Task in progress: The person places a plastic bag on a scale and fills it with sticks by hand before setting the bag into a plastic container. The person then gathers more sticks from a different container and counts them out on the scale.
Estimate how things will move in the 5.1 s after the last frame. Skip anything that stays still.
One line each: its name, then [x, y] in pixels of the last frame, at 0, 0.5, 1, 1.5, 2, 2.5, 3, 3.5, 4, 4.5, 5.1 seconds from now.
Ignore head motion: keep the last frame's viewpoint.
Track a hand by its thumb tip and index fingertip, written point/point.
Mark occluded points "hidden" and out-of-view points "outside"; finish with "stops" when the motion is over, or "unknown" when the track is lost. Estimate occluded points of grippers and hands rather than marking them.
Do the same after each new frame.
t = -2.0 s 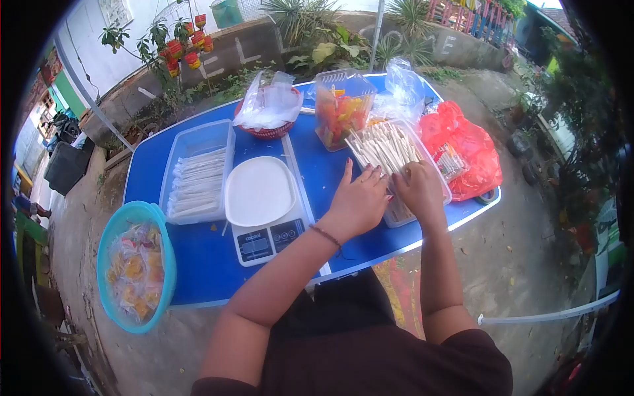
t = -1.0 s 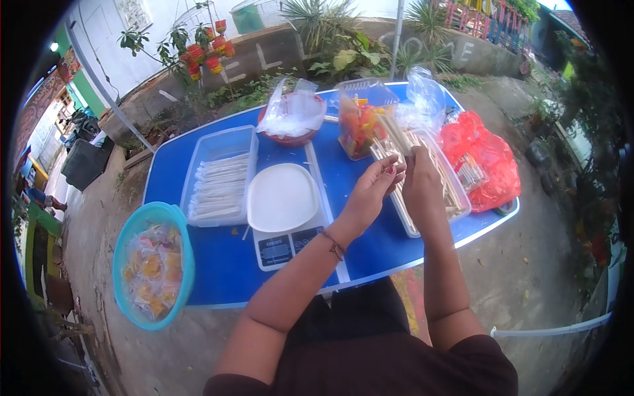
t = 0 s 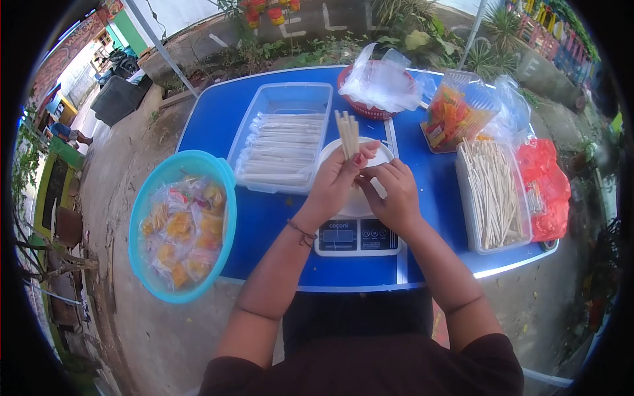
bunch of pale sticks: [350, 144] [347, 151] [351, 164] [336, 161] [357, 166] [355, 166] [334, 158] [354, 163] [357, 165] [356, 171] [350, 169]
left hand: [358, 156]/[371, 154] [357, 157]/[369, 153] [358, 162]/[368, 157] [339, 152]/[349, 145] [361, 167]/[374, 158] [359, 165]/[370, 155] [333, 149]/[345, 139] [358, 162]/[372, 154] [363, 168]/[377, 164] [365, 169]/[377, 166] [359, 165]/[368, 159]
right hand: [365, 182]/[366, 175] [368, 186]/[370, 178] [371, 180]/[374, 175] [379, 176]/[381, 172] [369, 184]/[376, 182] [373, 181]/[376, 182] [382, 175]/[388, 176] [366, 189]/[375, 187] [371, 186]/[379, 185] [378, 182]/[382, 181] [377, 177]/[381, 178]

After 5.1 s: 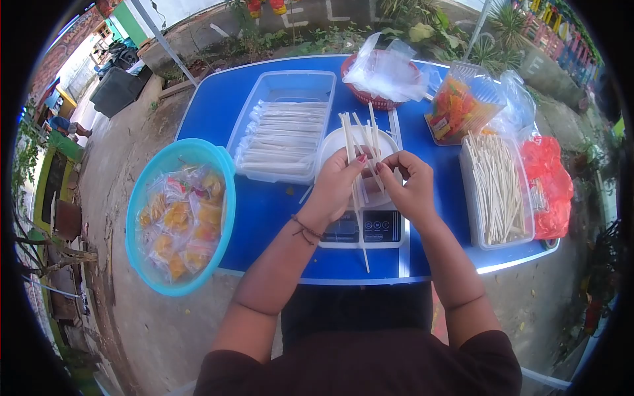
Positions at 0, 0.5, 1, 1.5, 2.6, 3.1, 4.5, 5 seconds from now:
bunch of pale sticks: [354, 158] [349, 159] [351, 160] [347, 160] [345, 158] [355, 157] [355, 150] [334, 155]
left hand: [363, 154]/[372, 149] [359, 154]/[369, 149] [360, 153]/[368, 148] [354, 151]/[366, 145] [349, 147]/[364, 141] [360, 148]/[380, 140] [357, 144]/[376, 130] [330, 139]/[345, 127]
right hand: [381, 168]/[385, 168] [383, 172]/[395, 180] [358, 228]/[373, 226] [369, 210]/[376, 209] [389, 164]/[397, 158] [374, 176]/[378, 175] [371, 177]/[376, 174] [391, 167]/[396, 168]

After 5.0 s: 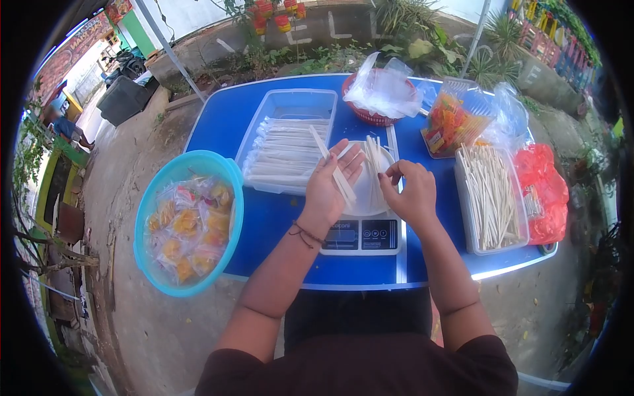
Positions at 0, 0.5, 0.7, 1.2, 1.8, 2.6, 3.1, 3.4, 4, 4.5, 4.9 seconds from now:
bunch of pale sticks: [335, 168] [355, 165] [355, 162] [354, 165] [345, 168] [349, 163] [363, 154] [363, 153] [363, 154] [370, 168] [373, 165]
right hand: [387, 178]/[392, 179] [364, 194]/[369, 190] [365, 192]/[369, 191] [377, 179]/[378, 183] [387, 175]/[392, 180] [368, 194]/[375, 197] [372, 188]/[378, 191] [370, 189]/[377, 192] [373, 187]/[378, 189] [386, 176]/[394, 173] [380, 183]/[389, 176]

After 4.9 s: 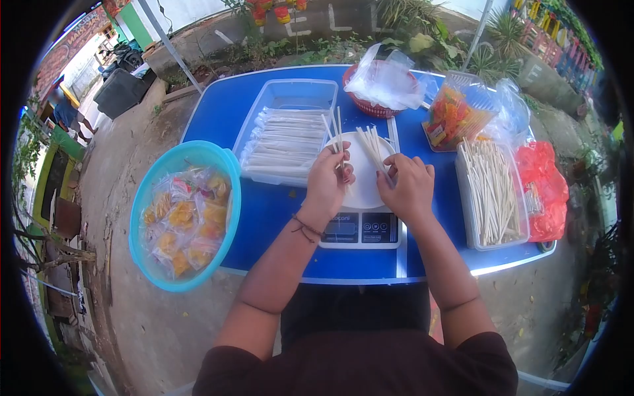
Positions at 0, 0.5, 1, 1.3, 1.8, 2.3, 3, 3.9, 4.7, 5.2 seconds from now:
bunch of pale sticks: [374, 156] [378, 157] [366, 164] [366, 164] [363, 164] [359, 167] [365, 156] [330, 159] [339, 160] [345, 156]
left hand: [340, 154]/[347, 145] [339, 150]/[346, 146] [333, 148]/[341, 148] [326, 145]/[336, 143] [326, 146]/[336, 144] [326, 146]/[336, 145] [330, 145]/[338, 146] [329, 148]/[339, 139] [339, 149]/[350, 139] [345, 148]/[359, 138]
right hand: [382, 175]/[390, 168] [391, 165]/[395, 160] [388, 166]/[389, 162] [390, 168]/[390, 161] [380, 174]/[378, 160] [370, 181]/[371, 164] [376, 173]/[384, 175] [380, 175]/[377, 168] [372, 179]/[375, 166] [353, 205]/[370, 180]

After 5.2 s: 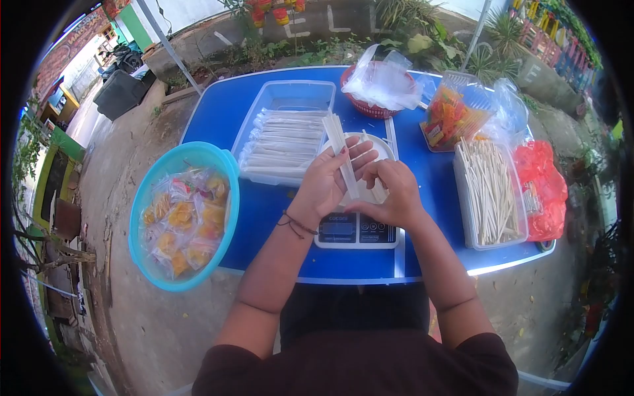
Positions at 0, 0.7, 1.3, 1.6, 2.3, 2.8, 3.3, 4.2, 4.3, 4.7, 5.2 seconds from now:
left hand: [343, 148]/[356, 138] [353, 153]/[362, 143] [345, 149]/[347, 139] [339, 148]/[345, 138] [342, 151]/[348, 139] [346, 152]/[355, 137] [353, 152]/[360, 136] [339, 147]/[341, 132] [345, 147]/[347, 132] [352, 150]/[354, 133] [359, 153]/[362, 135]
right hand: [351, 205]/[367, 180] [365, 180]/[371, 180] [388, 161]/[394, 169] [385, 165]/[393, 172] [375, 172]/[380, 176] [365, 179]/[373, 181] [364, 179]/[369, 180] [386, 167]/[389, 169] [380, 168]/[384, 169] [368, 183]/[372, 184] [357, 187]/[364, 191]

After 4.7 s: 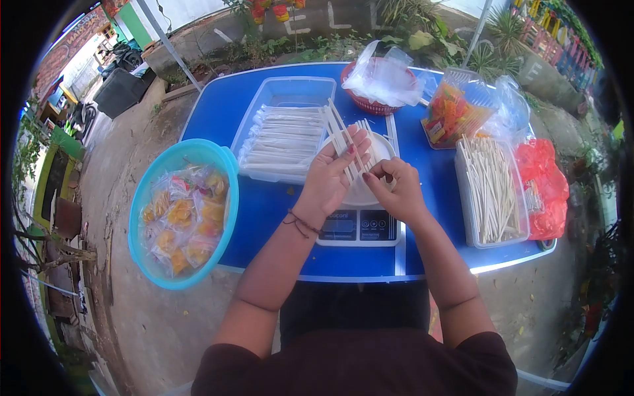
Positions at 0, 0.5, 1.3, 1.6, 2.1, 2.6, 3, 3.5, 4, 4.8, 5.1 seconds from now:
bunch of pale sticks: [346, 147] [348, 142] [366, 156] [367, 151] stops
narrow clear plastic bag: [362, 64] [362, 64] [362, 64] [362, 64] [362, 64] [362, 64] [362, 59] [341, 76] [347, 209] [340, 206] [340, 211]
left hand: [352, 147]/[355, 129] [360, 149]/[362, 131] [322, 137]/[350, 125] [326, 143]/[345, 120] [371, 166]/[375, 146] [352, 146]/[357, 125] [341, 101]/[340, 77] [371, 114]/[383, 68] [378, 171]/[375, 164] [371, 186]/[362, 172] [369, 193]/[363, 178]
right hand: [368, 179]/[372, 181] [358, 184]/[365, 188] [379, 170]/[379, 162] [385, 166]/[384, 159] [382, 171]/[382, 163] [382, 160]/[379, 148] [346, 92]/[354, 79] [373, 111]/[368, 98] [381, 157]/[389, 136] [385, 179]/[386, 172] [388, 181]/[384, 175]

